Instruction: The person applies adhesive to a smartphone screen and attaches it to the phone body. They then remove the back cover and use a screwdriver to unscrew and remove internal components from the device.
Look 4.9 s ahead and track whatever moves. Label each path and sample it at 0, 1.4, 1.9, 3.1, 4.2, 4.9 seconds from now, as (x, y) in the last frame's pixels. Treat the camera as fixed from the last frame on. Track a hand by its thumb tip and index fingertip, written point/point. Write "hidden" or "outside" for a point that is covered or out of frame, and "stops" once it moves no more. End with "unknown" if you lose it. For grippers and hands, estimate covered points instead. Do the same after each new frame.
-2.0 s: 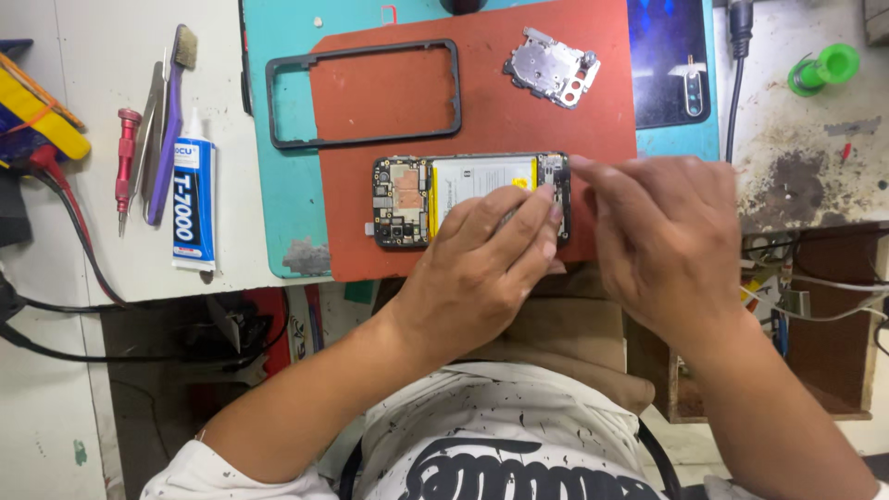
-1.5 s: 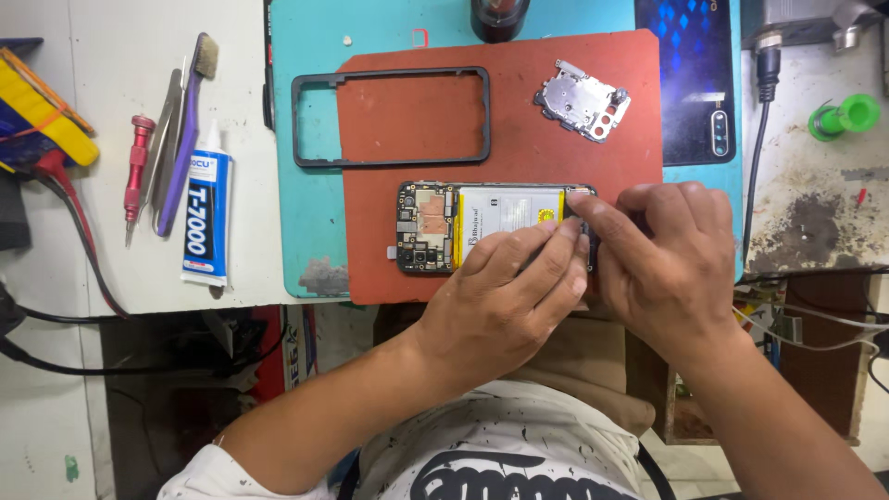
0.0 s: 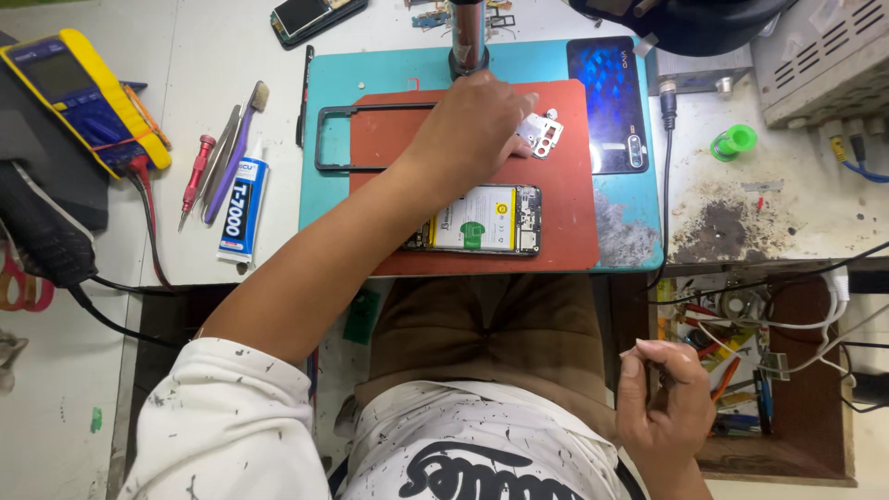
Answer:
opened smartphone body: (465, 219) (466, 213) (464, 216) (460, 215) (433, 191) (433, 192)
silver metal shield plate: (536, 133) (325, 247) (361, 237) (405, 215) (388, 193) (389, 196)
left hand: (529, 149)/(528, 105) (344, 283)/(330, 219) (381, 273)/(382, 214) (402, 251)/(414, 217) (405, 264)/(400, 214) (409, 262)/(401, 220)
right hand: (630, 354)/(650, 342) (492, 254)/(473, 176) (490, 257)/(476, 180) (489, 258)/(473, 195) (450, 214)/(412, 186) (468, 216)/(413, 185)

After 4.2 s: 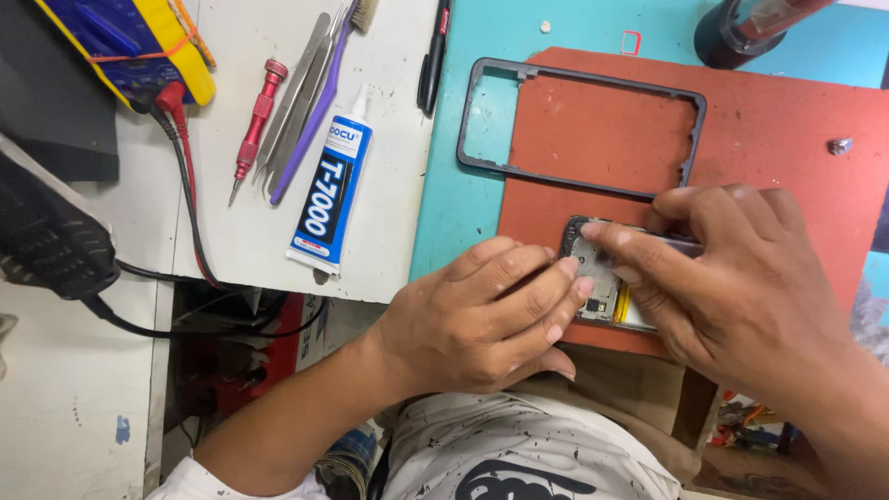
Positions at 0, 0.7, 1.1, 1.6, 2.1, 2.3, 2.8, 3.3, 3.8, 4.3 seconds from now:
opened smartphone body: (664, 282) (660, 279) (664, 291) (674, 316) (686, 306) stops
silver metal shield plate: (594, 269) (593, 271) (597, 285) (623, 321) (665, 346) stops
black plastic phone frame: (581, 129) (581, 129) (581, 129) (581, 129) (581, 129) (581, 129) (581, 129) (581, 129) (656, 172) (670, 292)
left hand: (582, 367)/(584, 282) (580, 355)/(576, 284) (581, 359)/(566, 288) (609, 392)/(599, 301) (594, 385)/(627, 290) (584, 378)/(630, 293) (599, 386)/(626, 295) (524, 243)/(554, 219) (570, 235)/(598, 232) (594, 333)/(626, 329)
right hand: (635, 278)/(596, 227) (654, 283)/(594, 224) (652, 299)/(592, 235) (801, 308)/(797, 276) (839, 345)/(851, 328) (748, 373)/(773, 333) (715, 362)/(752, 305) outside outside (878, 371)/outside

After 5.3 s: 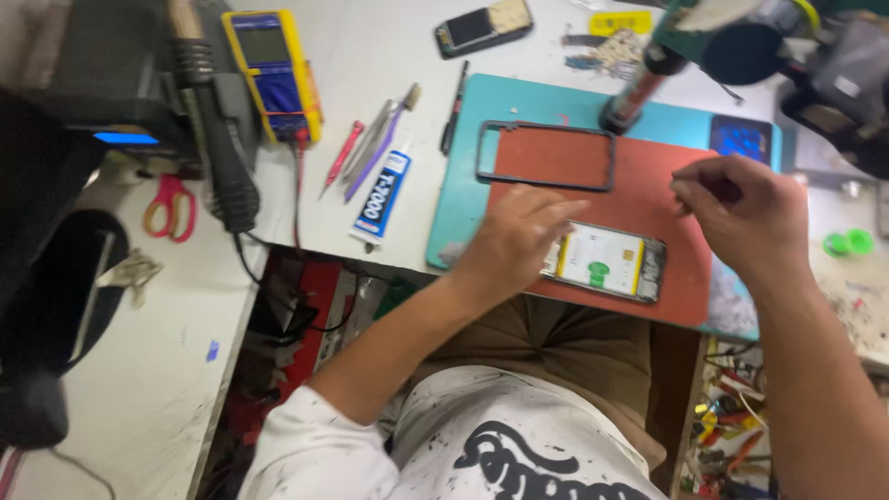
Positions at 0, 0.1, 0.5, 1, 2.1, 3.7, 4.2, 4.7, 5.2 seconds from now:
black plastic phone frame: (546, 156) (546, 156) (546, 156) (546, 156) (546, 156) (546, 156) (546, 156) (533, 167) (480, 161)
red precision screwdriver: (340, 158) (340, 158) (340, 158) (340, 158) (340, 158) (340, 158) (354, 154) (681, 273) (621, 198)
small round silver magnet: (678, 194) (639, 202) (622, 207) (628, 185) (629, 185) (499, 219) stops
left hand: (572, 230)/(583, 204) (615, 221)/(620, 196) (612, 209)/(628, 190) (626, 206)/(643, 162) (625, 194)/(648, 163) (429, 203)/(449, 186) (355, 169)/(357, 149) (556, 230)/(569, 215) (505, 226)/(506, 191)
right hand: (671, 188)/(678, 185) (652, 202)/(655, 195) (629, 211)/(633, 199) (638, 194)/(631, 187) (636, 192)/(630, 199) (677, 191)/(685, 183) (760, 261)/(770, 243) (678, 283)/(670, 269) (601, 218)/(641, 177)

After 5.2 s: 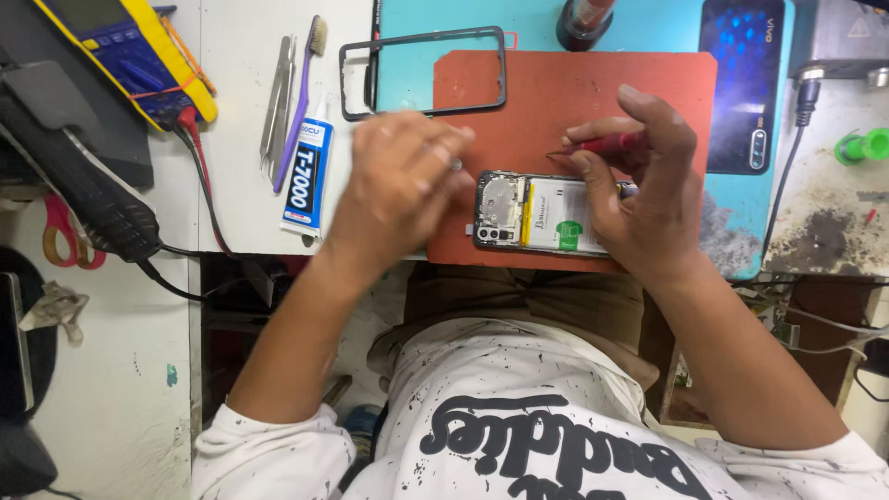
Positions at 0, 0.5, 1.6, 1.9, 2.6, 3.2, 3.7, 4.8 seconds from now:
red precision screwdriver: (611, 143) (656, 166) (669, 207) (678, 230) (622, 271) (568, 253) (561, 251) (697, 143)
left hand: (465, 178)/(461, 133) (546, 209)/(542, 158) (533, 238)/(536, 194) (481, 289)/(502, 219) (480, 244)/(501, 231) (478, 248)/(508, 227) (478, 248)/(506, 226) (466, 295)/(506, 221)
right hand: (583, 155)/(637, 104) (616, 172)/(716, 130) (594, 221)/(661, 190) (619, 234)/(663, 219) (559, 265)/(581, 248) (543, 260)/(581, 241) (531, 251)/(567, 233) (652, 150)/(744, 131)

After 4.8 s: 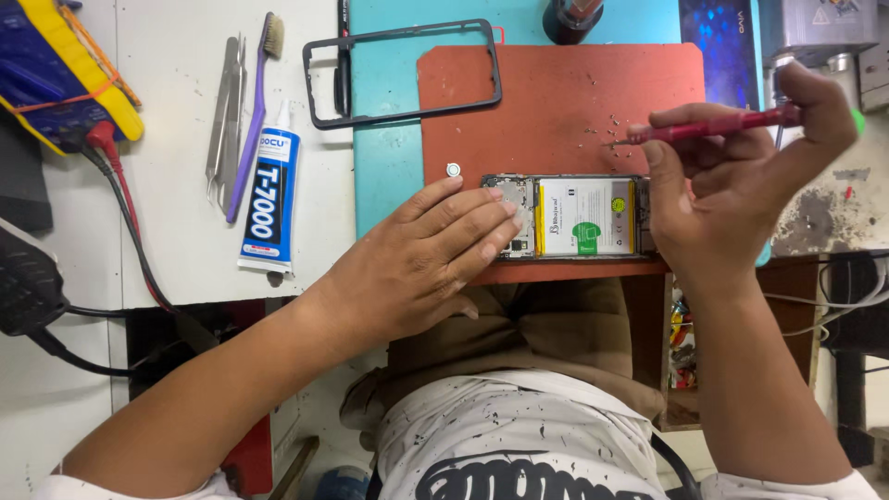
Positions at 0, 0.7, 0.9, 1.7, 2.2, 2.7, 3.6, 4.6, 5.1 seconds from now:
red precision screwdriver: (708, 126) (690, 122) (706, 127) (682, 142) (653, 140) (659, 138) (697, 176) (681, 174) (686, 187)
left hand: (473, 309)/(518, 222) (518, 242)/(520, 185) (569, 179)/(575, 138) (533, 204)/(527, 160) (528, 296)/(519, 177) (537, 218)/(535, 137) (558, 195)/(546, 188) (554, 205)/(545, 190) (482, 289)/(490, 208)
right hand: (658, 139)/(773, 104) (635, 137)/(754, 87) (640, 143)/(781, 94) (626, 159)/(763, 101) (600, 160)/(703, 102) (602, 156)/(714, 98) (620, 189)/(774, 138) (596, 197)/(633, 158) (622, 196)/(666, 172)

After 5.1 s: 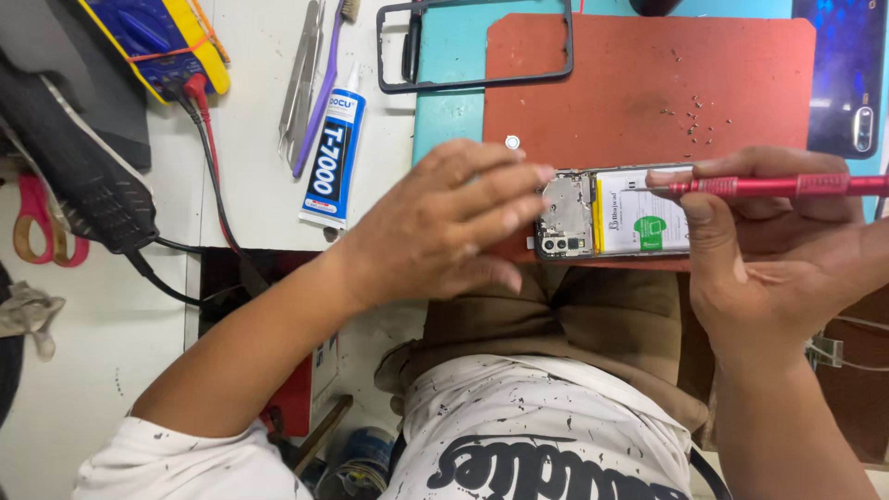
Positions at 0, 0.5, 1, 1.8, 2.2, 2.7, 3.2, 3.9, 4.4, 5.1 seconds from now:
opened smartphone body: (633, 211) (634, 208) (638, 212) (627, 217) (621, 217) (626, 216) (638, 213) (660, 213) stops
red precision screwdriver: (771, 186) (682, 232) (659, 254) (609, 227) (605, 226) (594, 227) outside (844, 107) (836, 134) (817, 149)
left hand: (525, 273)/(544, 190) (522, 243)/(543, 224) (522, 242)/(521, 242) (518, 243)/(522, 235) (516, 243)/(529, 233) (519, 245)/(526, 230) (546, 270)/(560, 170) (640, 176)/(661, 107) (674, 135)/(675, 127) (639, 247)/(651, 163)
right hand: (692, 189)/(749, 168) (616, 238)/(642, 214) (603, 253)/(641, 218) (580, 240)/(617, 199) (562, 236)/(615, 197) (556, 236)/(602, 192) (795, 150)/outside (767, 108)/outside (757, 134)/outside (742, 158)/outside

